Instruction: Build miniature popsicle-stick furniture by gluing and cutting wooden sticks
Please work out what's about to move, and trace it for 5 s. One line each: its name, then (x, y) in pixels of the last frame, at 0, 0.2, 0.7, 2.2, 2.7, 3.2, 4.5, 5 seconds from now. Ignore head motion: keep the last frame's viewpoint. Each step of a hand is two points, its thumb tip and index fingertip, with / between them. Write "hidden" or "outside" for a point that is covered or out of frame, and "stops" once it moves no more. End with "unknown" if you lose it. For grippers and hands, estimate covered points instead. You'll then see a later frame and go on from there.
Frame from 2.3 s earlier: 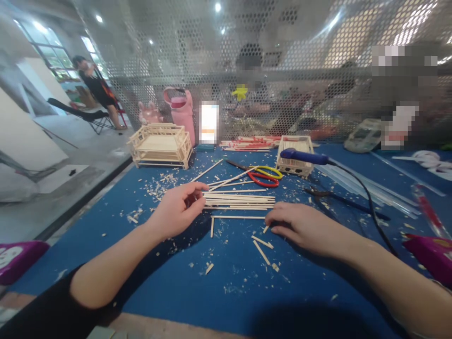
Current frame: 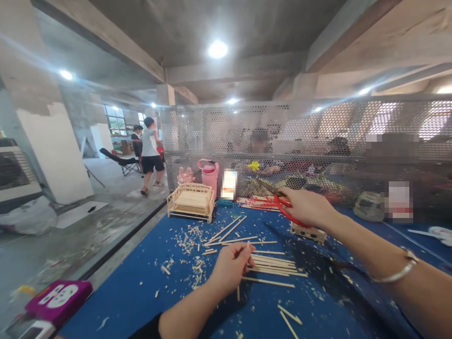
scissors with red and yellow handles: (279, 199) (301, 251) (295, 280) (300, 297) (305, 301) (305, 295) (305, 292) (335, 283)
short wooden stick piece: (249, 246) (251, 243) (262, 256) hidden hidden hidden (276, 265) (266, 253)
left hand: (256, 244)/(256, 253) (257, 245)/(259, 251) (265, 258)/(272, 266) (271, 270)/(278, 265) (275, 274)/(284, 275) (275, 270)/(281, 274) (277, 270)/(282, 268) (268, 259)/(270, 255)
right hand: (284, 209)/(278, 199) (284, 248)/(277, 230) (282, 293)/(276, 266) (282, 309)/(277, 267) (285, 320)/(279, 270) (286, 296)/(278, 275) (288, 287)/(287, 273) (330, 279)/(338, 281)

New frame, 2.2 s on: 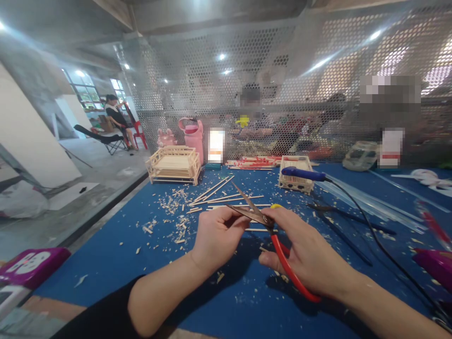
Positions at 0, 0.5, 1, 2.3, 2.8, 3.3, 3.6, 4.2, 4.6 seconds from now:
scissors with red and yellow handles: (275, 239) (280, 242) (281, 238) (282, 235) (312, 226) (316, 216) (315, 225) (316, 237) (317, 228)
short wooden stick piece: hidden hidden hidden (254, 214) (245, 205) (254, 232) (257, 237) (254, 235) (273, 239)
left hand: (248, 220)/(256, 214) (252, 223)/(261, 222) (252, 219)/(258, 222) (254, 219)/(260, 217) (247, 210)/(249, 207) (258, 224)/(253, 217) (260, 227)/(255, 221) (259, 227)/(254, 222) (279, 233)/(269, 213)
right hand: (257, 252)/(255, 216) (259, 260)/(257, 218) (262, 240)/(256, 224) (265, 233)/(266, 222) (308, 223)/(315, 224) (306, 212)/(318, 211) (313, 226)/(316, 217) (318, 239)/(314, 229) (283, 221)/(289, 235)

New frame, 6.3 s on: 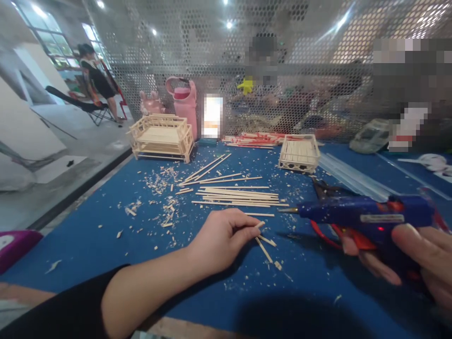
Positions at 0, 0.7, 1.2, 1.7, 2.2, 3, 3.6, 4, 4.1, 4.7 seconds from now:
blue hot glue gun: (371, 218) (357, 231) (358, 232) (342, 206) (276, 190) (259, 180) (242, 169) (235, 166) (235, 166) (267, 181)
short wooden stick piece: (259, 225) (261, 227) (261, 227) (257, 216) hidden hidden hidden hidden hidden hidden
translucent glue stick: hidden hidden hidden hidden hidden hidden (416, 126) (335, 210) (330, 206) (323, 195)
left hand: (259, 230)/(267, 230) (261, 233)/(267, 232) (261, 233)/(268, 234) (263, 218)/(267, 239) (304, 227)/(281, 221) (264, 212)/(247, 214) (255, 201)/(236, 202) (249, 192)/(238, 190) (250, 191)/(236, 190) (282, 223)/(247, 214)
right hand: (376, 233)/(385, 270) (366, 239)/(379, 290) (362, 240)/(372, 292) (329, 227)/(322, 195) (299, 210)/(290, 175) unknown

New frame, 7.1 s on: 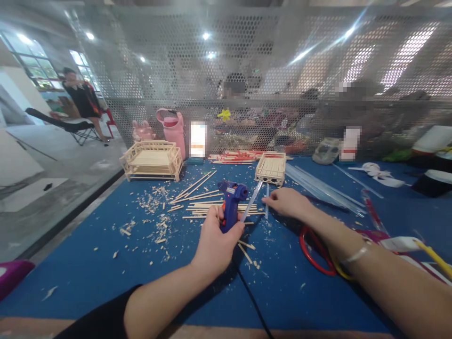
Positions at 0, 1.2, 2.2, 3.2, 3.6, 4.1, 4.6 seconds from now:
translucent glue stick: (252, 201) (257, 206) (256, 217) (257, 212) (259, 204) (258, 208) (267, 210)
right hand: (265, 200)/(273, 209) (261, 196)/(270, 214) (270, 211)/(260, 212) (272, 211)/(263, 204) (271, 194)/(263, 192) (268, 205)/(268, 199) (280, 210)/(276, 202)

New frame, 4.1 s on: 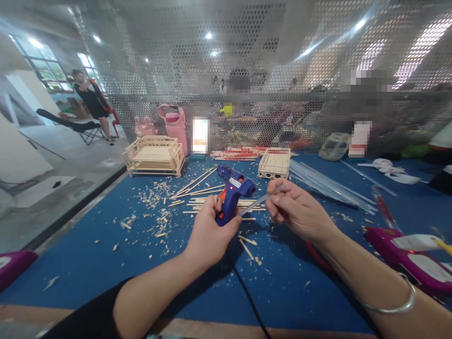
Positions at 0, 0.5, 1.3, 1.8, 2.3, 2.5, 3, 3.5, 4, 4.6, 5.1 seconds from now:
translucent glue stick: (259, 202) (268, 203) (261, 197) (262, 199) (262, 200) (264, 203) (257, 197) (253, 212) stops
left hand: (242, 216)/(224, 214) (248, 220)/(226, 214) (251, 215)/(226, 211) (254, 217)/(226, 215) (252, 217)/(225, 214) (254, 220)/(228, 217) (241, 214)/(218, 213) (242, 218)/(224, 217) (238, 216)/(222, 214) stops
right hand: (270, 199)/(270, 192) (282, 204)/(277, 196) (277, 180)/(260, 189) (267, 192)/(259, 195) (265, 195)/(261, 197) (269, 189)/(264, 201) (268, 200)/(262, 179) (271, 204)/(260, 208) (268, 202)/(257, 205) (266, 201)/(258, 201) (262, 205)/(253, 207)

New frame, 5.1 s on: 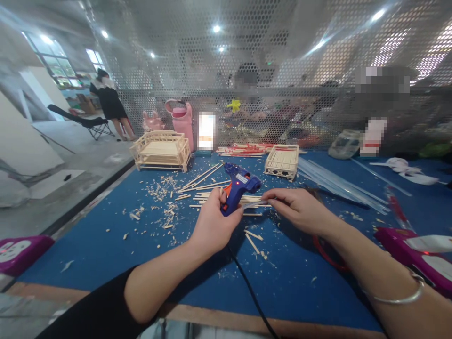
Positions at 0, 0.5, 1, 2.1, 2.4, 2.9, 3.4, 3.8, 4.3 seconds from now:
translucent glue stick: (257, 206) (253, 204) (255, 203) (254, 201) (255, 202) (255, 204) (254, 203) (261, 192) (259, 199)
right hand: (268, 200)/(259, 202) (271, 201)/(258, 205) (274, 200)/(261, 203) (271, 197)/(260, 198) (270, 198)/(261, 198) (267, 202)/(264, 204) (264, 199)/(264, 204) (283, 182)/(280, 188) (268, 190)/(269, 191)

